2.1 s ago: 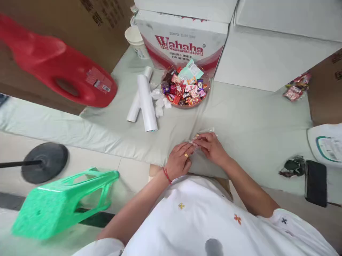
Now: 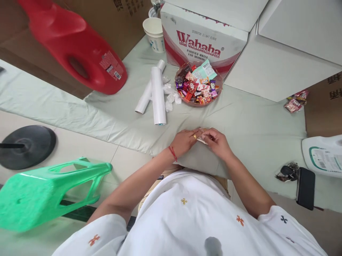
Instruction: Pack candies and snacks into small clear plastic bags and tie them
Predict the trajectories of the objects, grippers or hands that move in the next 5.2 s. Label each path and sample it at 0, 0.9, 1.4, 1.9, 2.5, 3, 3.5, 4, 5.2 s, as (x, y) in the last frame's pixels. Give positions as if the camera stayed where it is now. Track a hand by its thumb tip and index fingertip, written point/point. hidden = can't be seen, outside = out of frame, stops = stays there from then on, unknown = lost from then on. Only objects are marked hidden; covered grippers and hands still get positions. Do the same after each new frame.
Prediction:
clear packet of red and yellow candies: (201, 137) (212, 152) (215, 144) (223, 156) (213, 149) (206, 141) (211, 139) (224, 149) (292, 101)
left hand: (198, 139)/(203, 133) (209, 141)/(205, 141) (210, 143)/(206, 140) (212, 152)/(209, 146) (208, 145)/(208, 148) (208, 142)/(205, 138) (208, 145)/(208, 142) (211, 150)/(209, 153) (182, 124)/(185, 123)
right hand: (203, 135)/(200, 137) (207, 148)/(206, 149) (214, 147)/(213, 140) (224, 156)/(222, 152) (215, 150)/(210, 149) (217, 142)/(210, 139) (213, 141)/(207, 144) (225, 150)/(222, 151) (221, 161)/(217, 159)

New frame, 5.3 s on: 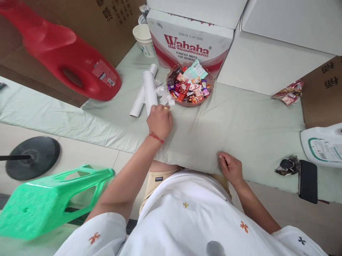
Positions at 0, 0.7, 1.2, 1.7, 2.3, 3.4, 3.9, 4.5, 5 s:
clear plastic bag: hidden (193, 137) (200, 142) (202, 145) (210, 149) (217, 139) (235, 139) (212, 141) (208, 135)
left hand: (170, 113)/(172, 112) (193, 139)/(190, 142) (198, 142)/(194, 145) (195, 139)/(189, 136) (195, 137)/(194, 133) (190, 137)/(186, 138) (193, 160)/(196, 162) (213, 137)/(205, 141) (198, 131)/(194, 136)
right hand: (219, 158)/(215, 156) (208, 149)/(205, 146) (206, 144)/(205, 144) (210, 147)/(206, 146) (220, 149)/(219, 148) (239, 140)/(241, 138) (237, 131)/(235, 129) (212, 136)/(211, 135) (221, 137)/(220, 137)

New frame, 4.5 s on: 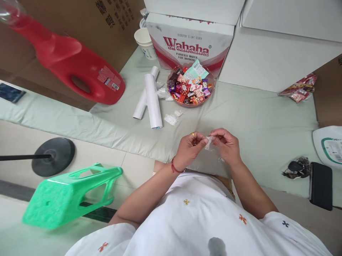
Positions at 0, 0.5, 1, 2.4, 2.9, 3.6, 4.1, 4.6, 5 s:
clear plastic bag: (212, 143) (208, 138) (223, 150) (218, 147) (222, 147) (213, 143) (207, 140) (212, 134) (209, 136)
left hand: (211, 139)/(205, 143) (197, 133)/(194, 138) (205, 143)/(207, 141) (197, 137)/(193, 139) (203, 134)/(207, 139) (207, 141)/(201, 141) (195, 131)/(195, 139) (189, 128)/(187, 135) (189, 121)/(191, 126)
right hand: (211, 138)/(211, 136) (220, 139)/(220, 139) (216, 133)/(218, 134) (216, 129)/(216, 133) (221, 132)/(220, 137) (213, 131)/(214, 134) (215, 133)/(213, 135) (233, 124)/(231, 128) (225, 134)/(221, 135)

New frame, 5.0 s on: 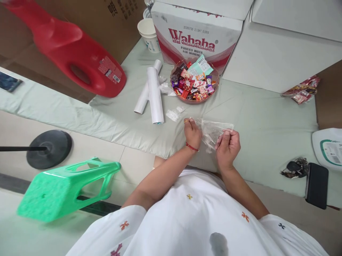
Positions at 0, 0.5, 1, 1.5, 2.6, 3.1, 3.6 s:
clear plastic bag: (212, 133) (211, 135) (203, 135) (209, 140) (210, 146) (207, 146) (207, 146)
left hand: (191, 117)/(193, 123) (186, 124)/(186, 128) (183, 126)/(181, 122) (202, 149)/(197, 130) (196, 165)/(197, 133) stops
right hand: (228, 131)/(224, 133) (237, 124)/(234, 127) (223, 125)/(220, 127) (228, 129)/(224, 129) (220, 127)/(221, 129) (219, 79)/(218, 79) (208, 64)/(206, 67)

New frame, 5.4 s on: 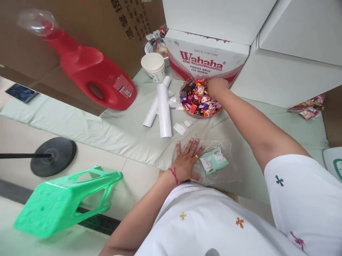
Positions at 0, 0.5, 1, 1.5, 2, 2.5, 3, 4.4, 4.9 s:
clear plastic bag: (215, 162) (215, 162) (215, 162) (211, 157) (209, 158) (209, 155) (211, 158) stops
blue and yellow wrapped candy: hidden (213, 135) (206, 150) (212, 149) (210, 146) (213, 158) (216, 163) (216, 163) (216, 160)
left hand: (202, 180)/(203, 147) (201, 180)/(202, 147) (201, 176)/(199, 143) (204, 159)/(206, 149) (202, 149)/(203, 147) (206, 162)/(207, 160) (209, 166)/(211, 163) (212, 170)/(213, 166) (210, 165)/(212, 164)
right hand: (202, 82)/(207, 88) (219, 140)/(215, 135) (212, 152)/(207, 150) (216, 173)/(208, 162) (216, 167)/(212, 168) (221, 164)/(216, 163) (207, 143)/(206, 144) (221, 172)/(216, 172) (223, 162)/(217, 162)

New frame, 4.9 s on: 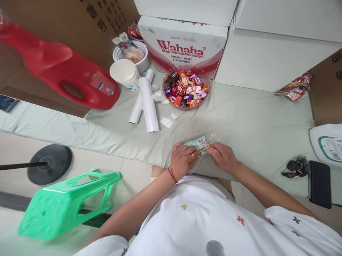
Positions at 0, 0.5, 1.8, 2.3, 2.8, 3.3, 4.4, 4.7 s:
clear plastic bag: (200, 148) (197, 149) (192, 147) (202, 144) (201, 146) (201, 144) (202, 145) (198, 144)
blue and yellow wrapped candy: (204, 150) (204, 153) (190, 153) (205, 149) (204, 150) (204, 149) (205, 149) hidden
left hand: (198, 155)/(201, 154) (198, 157)/(202, 156) (183, 145)/(185, 142) (190, 152)/(201, 148) stops
right hand: (211, 151)/(205, 151) (203, 165)/(200, 146) (199, 146)/(202, 149) (213, 135)/(213, 128) (215, 141)/(211, 142) (216, 147)/(213, 145) (209, 137)/(211, 139) (200, 147)/(196, 143)

